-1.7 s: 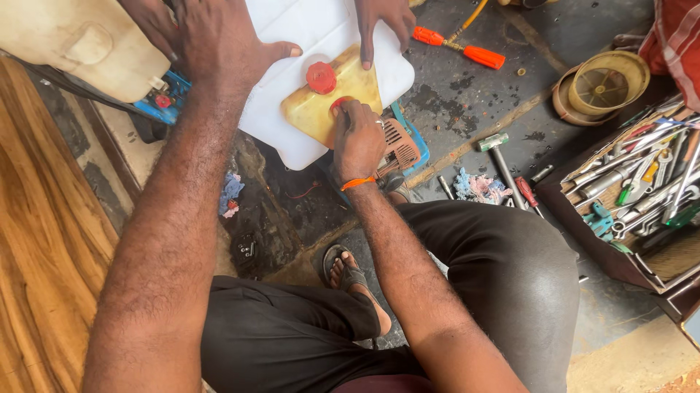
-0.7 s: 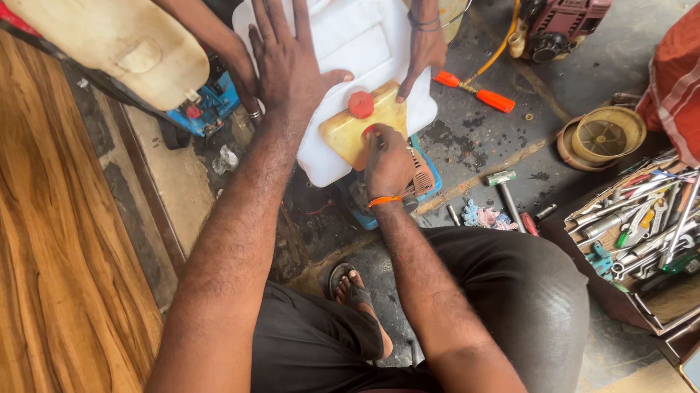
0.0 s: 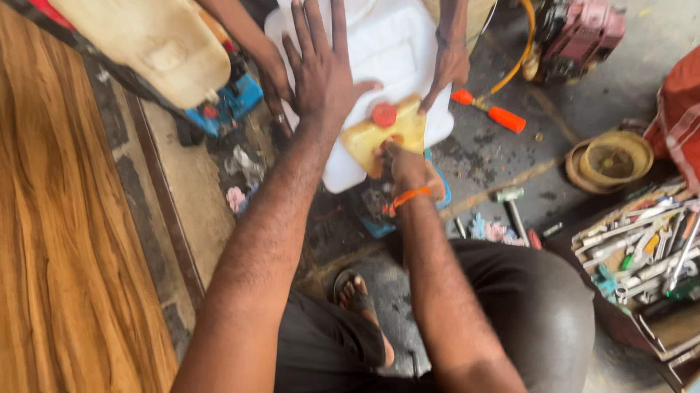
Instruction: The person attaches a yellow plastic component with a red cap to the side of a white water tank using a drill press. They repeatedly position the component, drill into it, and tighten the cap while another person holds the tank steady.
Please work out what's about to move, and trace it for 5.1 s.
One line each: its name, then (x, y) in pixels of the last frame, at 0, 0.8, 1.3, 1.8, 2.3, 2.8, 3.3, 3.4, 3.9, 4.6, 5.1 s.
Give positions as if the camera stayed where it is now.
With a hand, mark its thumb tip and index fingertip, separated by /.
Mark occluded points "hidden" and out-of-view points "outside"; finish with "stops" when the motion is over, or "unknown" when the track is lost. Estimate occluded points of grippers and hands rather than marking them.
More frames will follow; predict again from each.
right hand: (386, 137)/(381, 140) (388, 141)/(390, 138) (390, 134)/(393, 142) (398, 133)/(390, 142) (403, 133)/(395, 141) (402, 129)/(404, 134) (390, 141)/(397, 144) (394, 134)/(399, 140) (395, 133)/(399, 139) (397, 143)/(407, 145) (389, 147)/(387, 142)

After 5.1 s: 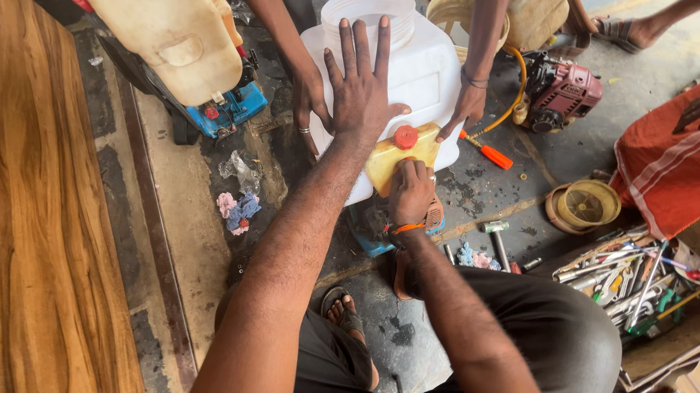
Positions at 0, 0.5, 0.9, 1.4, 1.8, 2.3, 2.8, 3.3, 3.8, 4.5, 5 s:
yellow plastic fuel tank with red cap: (402, 157) (402, 157) (402, 157) (402, 157) (402, 157) (402, 157) (412, 161) (408, 209) (378, 239) (375, 258) (378, 259)
red knob screw: (408, 164) (406, 167) (404, 166) (405, 166) (405, 165) (402, 166) (403, 185) (458, 199) (414, 163) stops
left hand: (409, 112)/(381, 22) (408, 114)/(380, 22) (409, 113)/(380, 22) (409, 115)/(379, 24) (408, 116)/(381, 26) (403, 115)/(375, 25) (394, 159)/(399, 117) (393, 240)/(400, 211) (363, 256)/(373, 237) (382, 275)/(390, 254) (384, 278)/(393, 257)
right hand: (398, 170)/(397, 165) (400, 162)/(406, 164) (403, 163)/(408, 171) (399, 166)/(405, 173) (399, 169)/(407, 173) (394, 170)/(406, 162) (419, 179)/(414, 183) (466, 189)/(465, 183) (409, 169)/(419, 158) (406, 168)/(414, 157) (401, 166)/(413, 154)

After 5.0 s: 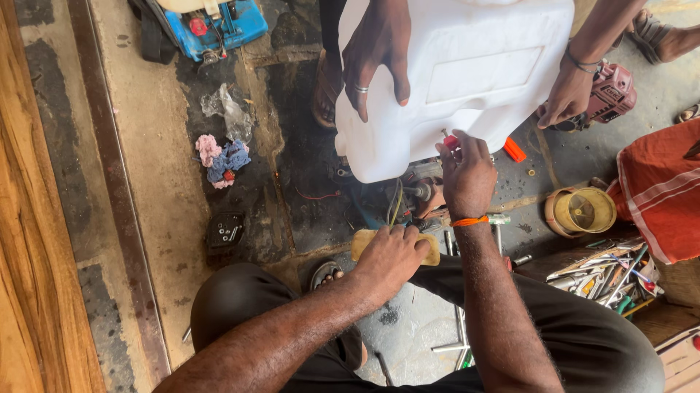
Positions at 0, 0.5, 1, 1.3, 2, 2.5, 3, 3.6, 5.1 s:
right hand: (440, 148)/(456, 136) (465, 132)/(461, 141) (436, 140)/(460, 135) (442, 143)/(458, 143) (471, 137)/(447, 161) (459, 133)/(435, 159) (443, 139)/(463, 140) (449, 145)/(446, 153) (438, 150)/(452, 138)

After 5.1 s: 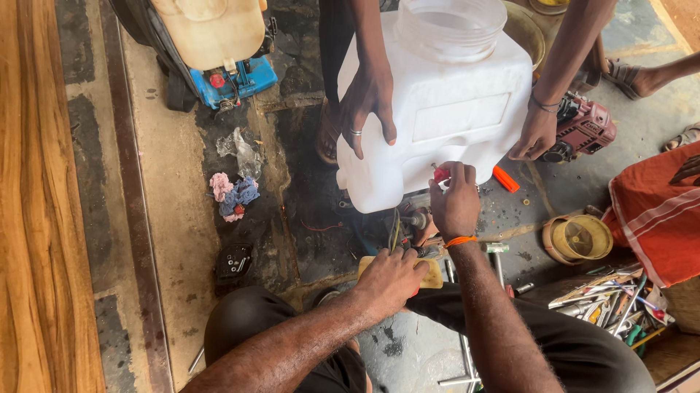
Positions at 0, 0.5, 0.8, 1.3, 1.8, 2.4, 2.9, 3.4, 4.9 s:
yellow plastic fuel tank with red cap: (400, 272) (401, 271) (401, 271) (402, 271) (406, 270) (437, 196) (443, 171) (447, 170) (455, 173)
red knob screw: (441, 174) (439, 173) (440, 176) (438, 175) (441, 175) (480, 211) (436, 184) (431, 175) hidden
left hand: (403, 304)/(413, 268) (404, 304)/(414, 269) (405, 295)/(415, 269) (402, 295)/(414, 268) (402, 288)/(418, 266) (440, 189)/(438, 163) (436, 166)/(439, 142) (435, 166)/(443, 137) (442, 185)/(460, 131)
right hand: (431, 181)/(443, 171) (429, 178)/(441, 175) (435, 179)/(451, 169) (427, 182)/(452, 168) (435, 178)/(444, 170) (479, 211)/(485, 201) (428, 185)/(441, 186) (425, 180)/(432, 177) (426, 188)/(434, 182)

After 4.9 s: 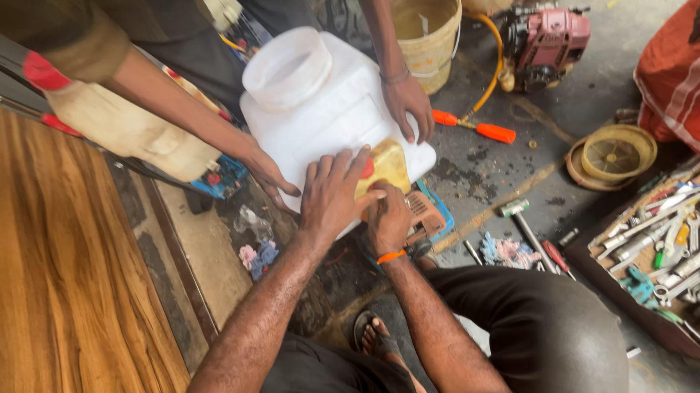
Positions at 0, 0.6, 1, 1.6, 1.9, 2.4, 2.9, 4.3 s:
left hand: (376, 189)/(358, 139) (365, 178)/(355, 148) (368, 182)/(356, 151) (369, 179)/(355, 150) stops

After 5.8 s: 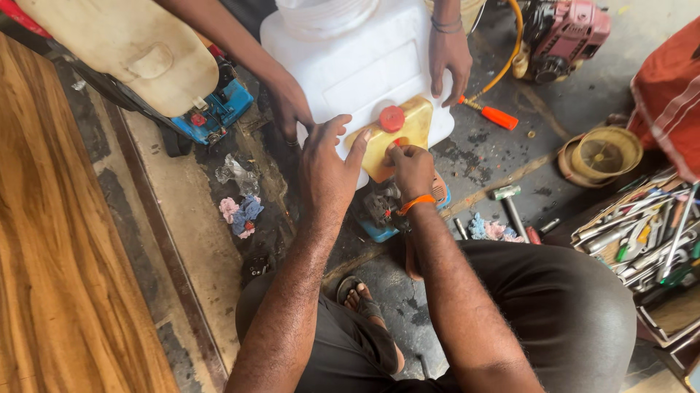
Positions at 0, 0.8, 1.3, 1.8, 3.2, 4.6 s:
yellow plastic fuel tank with red cap: (392, 136) (384, 140) (390, 139) (389, 136) (426, 158) (396, 135)
left hand: (367, 137)/(347, 118) (359, 131)/(341, 112) (370, 141)/(357, 142) (380, 151)/(354, 133) (381, 196)/(384, 156) (352, 142)/(386, 139)
right hand: (391, 144)/(391, 154) (403, 144)/(409, 150) (406, 138)/(399, 150) (402, 139)/(404, 147) (441, 189)/(443, 169) (392, 148)/(395, 146)

